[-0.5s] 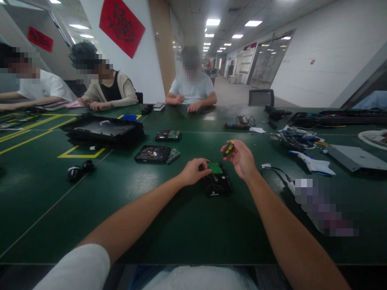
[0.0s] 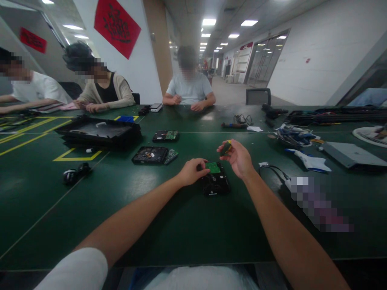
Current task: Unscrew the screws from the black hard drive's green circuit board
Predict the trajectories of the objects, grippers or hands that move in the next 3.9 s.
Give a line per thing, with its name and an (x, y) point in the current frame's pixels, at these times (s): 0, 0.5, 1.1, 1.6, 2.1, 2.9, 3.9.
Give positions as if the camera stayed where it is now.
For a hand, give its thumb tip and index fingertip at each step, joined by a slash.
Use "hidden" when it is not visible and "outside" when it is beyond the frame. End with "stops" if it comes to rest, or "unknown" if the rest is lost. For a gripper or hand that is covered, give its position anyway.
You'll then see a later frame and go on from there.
right hand: (232, 140)/(224, 142) (234, 139)/(225, 141) (232, 141)/(225, 142) (231, 141)/(225, 142) (232, 139)/(224, 142) (218, 150)/(227, 137) (219, 152)/(225, 135)

